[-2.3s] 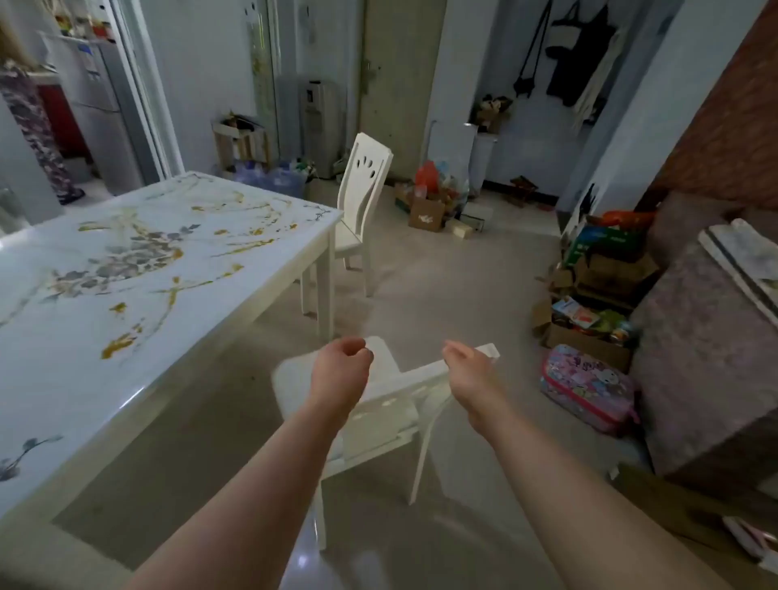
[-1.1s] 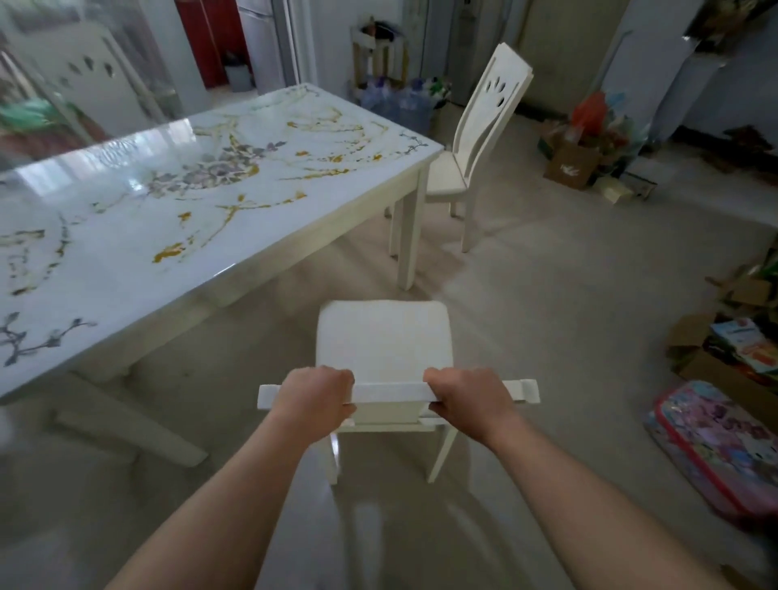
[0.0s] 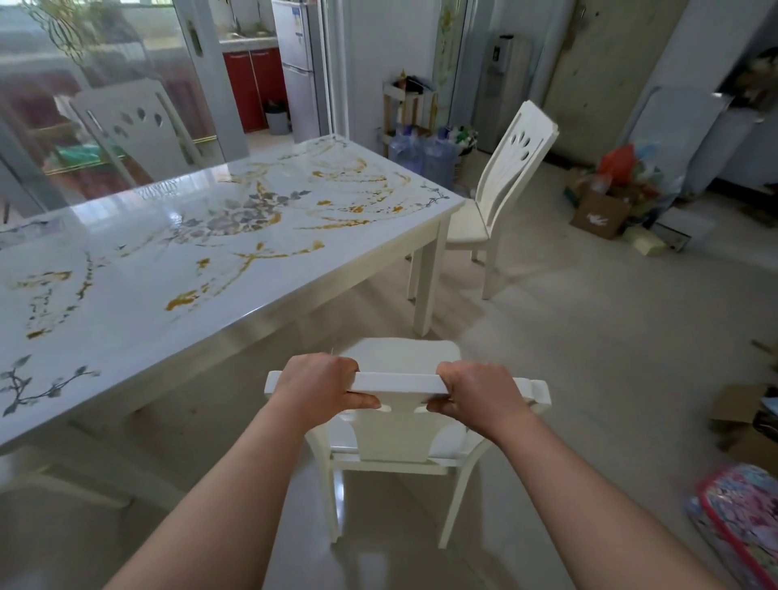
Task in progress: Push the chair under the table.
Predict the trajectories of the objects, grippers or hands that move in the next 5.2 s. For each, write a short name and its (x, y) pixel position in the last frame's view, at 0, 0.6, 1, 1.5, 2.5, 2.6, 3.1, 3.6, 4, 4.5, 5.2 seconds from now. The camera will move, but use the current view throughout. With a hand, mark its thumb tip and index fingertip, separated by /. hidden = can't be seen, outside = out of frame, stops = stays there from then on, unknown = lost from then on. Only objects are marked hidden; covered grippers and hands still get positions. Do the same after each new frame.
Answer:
white dining chair: (395, 432) (397, 414) (392, 396) (392, 398) (427, 451) (428, 455) (419, 455) (391, 412) (383, 372) (393, 351) (387, 368)
left hand: (381, 398)/(337, 385) (385, 372)/(347, 360) (378, 353)/(349, 341) (367, 362)/(352, 352) (399, 438)/(385, 419) (399, 442)/(386, 423) (382, 441)/(371, 425) (353, 430)/(344, 407) (353, 383)/(340, 365) (364, 359)/(351, 342) (356, 356)/(342, 347)
right hand: (427, 395)/(447, 383) (437, 384)/(447, 363) (443, 376)/(450, 350) (430, 370)/(448, 350) (476, 465)/(486, 436) (478, 472)/(488, 442) (461, 473)/(472, 442) (424, 408)/(428, 386) (409, 356)/(408, 338) (420, 330)/(420, 312) (412, 345)/(408, 328)

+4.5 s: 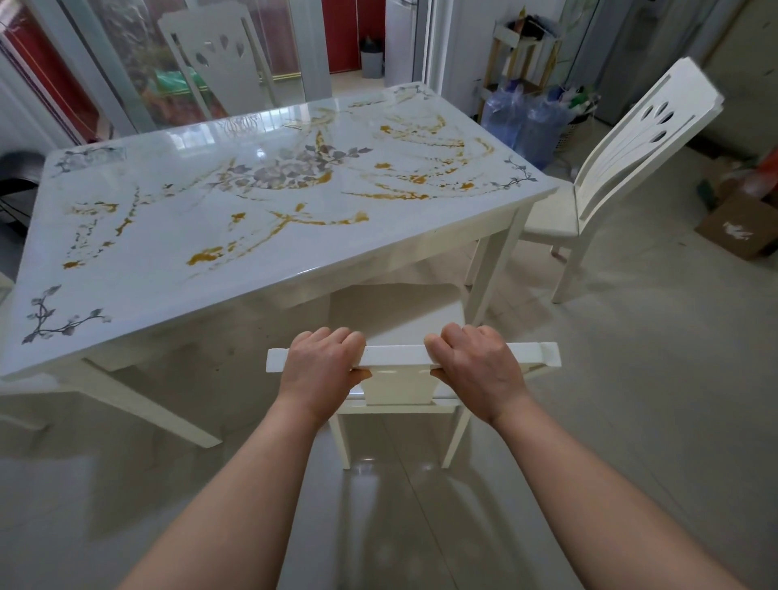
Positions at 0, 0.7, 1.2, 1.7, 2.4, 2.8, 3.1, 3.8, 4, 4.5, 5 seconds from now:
white dining chair: (399, 384) (385, 402) (365, 394) (368, 370) (330, 356) (331, 355) (337, 342) (345, 333) (346, 332) (425, 309) (425, 309)
left hand: (361, 384)/(345, 364) (349, 381)/(336, 366) (322, 413)/(302, 396) (337, 358)/(316, 345) (287, 343)/(267, 327) (291, 357)/(275, 338) (309, 323)/(289, 315) (321, 306)/(303, 299) (331, 307)/(311, 303) (512, 208)/(504, 206) (649, 176)/(635, 179)
right hand: (442, 363)/(444, 344) (425, 381)/(422, 362) (405, 366)/(397, 351) (404, 343)/(401, 320) (356, 331)/(352, 310) (362, 329)/(360, 307) (371, 315)/(367, 290) (385, 313)/(383, 289) (386, 295)/(390, 265) (580, 216)/(574, 196) (720, 187)/(710, 177)

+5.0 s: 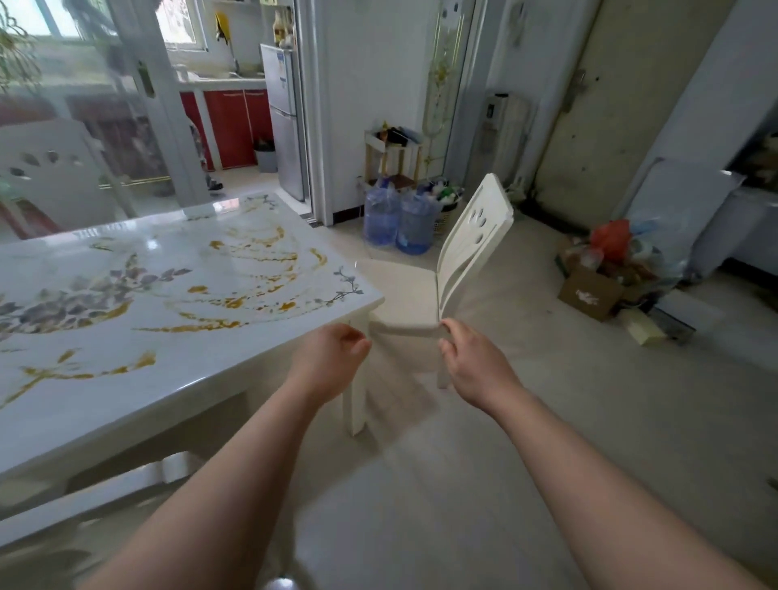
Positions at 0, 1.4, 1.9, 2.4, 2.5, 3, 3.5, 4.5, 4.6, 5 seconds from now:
white dining chair: (450, 274) (450, 274) (450, 274) (444, 257) (443, 255) (453, 265) (445, 263) (437, 251) stops
left hand: (367, 336)/(365, 334) (524, 196)/(512, 202) (509, 202)/(491, 201) (507, 205)/(500, 208) (508, 206)/(500, 208) (499, 214)/(492, 217) (482, 212)/(475, 214) (470, 207)/(461, 209) (472, 208)/(463, 211) (465, 212)/(456, 216)
right hand: (443, 338)/(443, 322) (554, 203)/(543, 199) (522, 193)/(508, 182) (496, 196)/(485, 195) (494, 198)/(485, 198) (492, 200)/(487, 198) (479, 199)/(476, 196) (463, 188)/(461, 181) (464, 190)/(463, 182) (457, 196)/(455, 188)

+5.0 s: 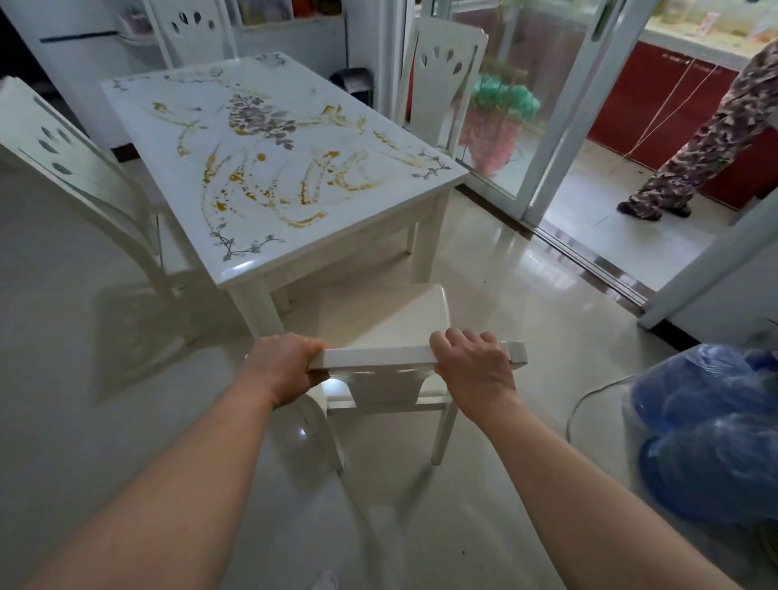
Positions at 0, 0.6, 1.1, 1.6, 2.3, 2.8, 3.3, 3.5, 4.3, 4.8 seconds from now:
white dining chair: (385, 384) (372, 345) (362, 323) (365, 311) (379, 300) (374, 339) stops
left hand: (331, 366)/(330, 353) (319, 308)/(319, 297) (319, 273)/(320, 264) (331, 251)/(330, 243) (363, 244)/(360, 237) (402, 217)/(384, 223) (439, 197)/(418, 202) (430, 204)/(415, 211) (539, 112)/(529, 121) (532, 69)/(526, 78)
right hand: (458, 382)/(449, 359) (438, 318)/(422, 296) (426, 286)/(414, 265) (431, 266)/(418, 246) (447, 233)/(439, 227) (436, 216)/(438, 203) (456, 166)/(456, 164) (456, 171)/(458, 171) (573, 101)/(564, 104) (565, 60)/(564, 67)

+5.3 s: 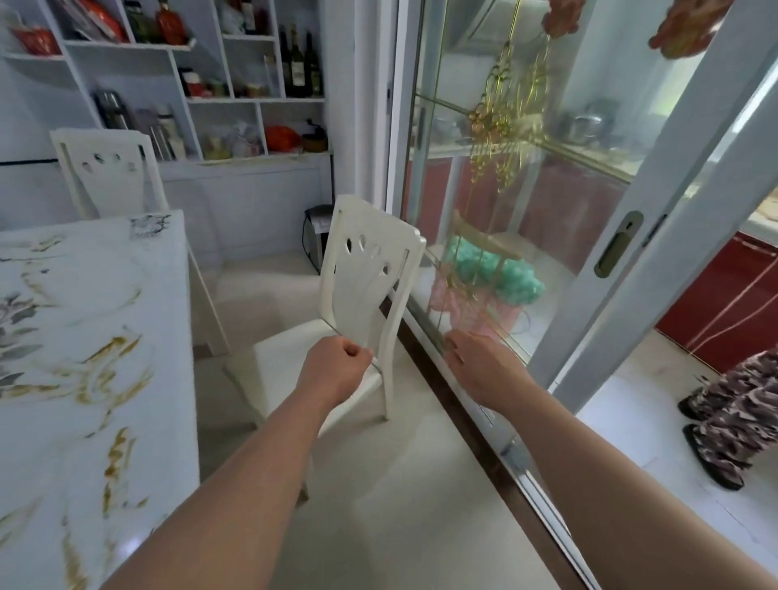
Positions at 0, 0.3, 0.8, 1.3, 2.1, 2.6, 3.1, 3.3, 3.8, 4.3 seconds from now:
white dining chair: (350, 316) (350, 316) (350, 316) (350, 316) (357, 301) (335, 294) (307, 316) (290, 325) (275, 338) (279, 333)
left hand: (367, 348)/(360, 367) (401, 300)/(394, 318) (423, 252)/(422, 261) (410, 226)/(394, 234) (409, 230)/(393, 233) (387, 223)/(354, 218) (314, 223)/(290, 210) (290, 225)/(261, 210) (268, 242)/(240, 234) (266, 228)/(237, 202)
right hand: (448, 346)/(452, 355) (466, 286)/(464, 290) (462, 233)/(459, 241) (437, 206)/(416, 205) (376, 217)/(360, 218) (351, 210)/(348, 215) (293, 223)/(279, 215) (277, 233)/(252, 218) (249, 235)/(225, 224) (262, 226)/(238, 203)

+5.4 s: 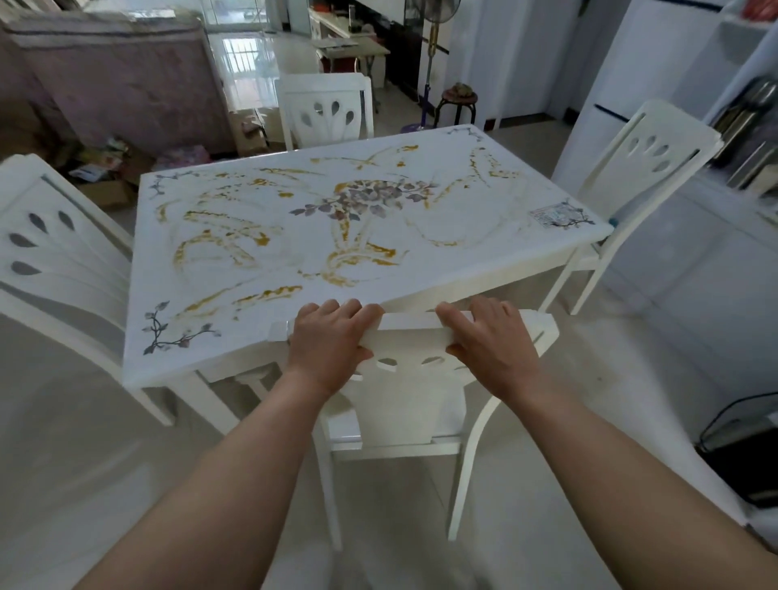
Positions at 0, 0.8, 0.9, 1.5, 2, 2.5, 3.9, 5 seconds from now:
white dining chair: (396, 404) (364, 421) (361, 426) (335, 458) (319, 449) (313, 438) (396, 408) (349, 387)
left hand: (360, 367)/(365, 321) (317, 391)/(324, 353) (316, 394)/(321, 358) (326, 434)/(323, 405) (289, 436)/(281, 405) (288, 428)/(275, 398) (375, 396)/(359, 369) (317, 382)/(303, 354)
right hand: (455, 349)/(447, 308) (425, 383)/(409, 352) (422, 386)/(408, 356) (414, 477)/(425, 455) (378, 453)/(391, 444) (381, 454)/(386, 435) (459, 385)/(468, 376) (406, 378)/(409, 369)

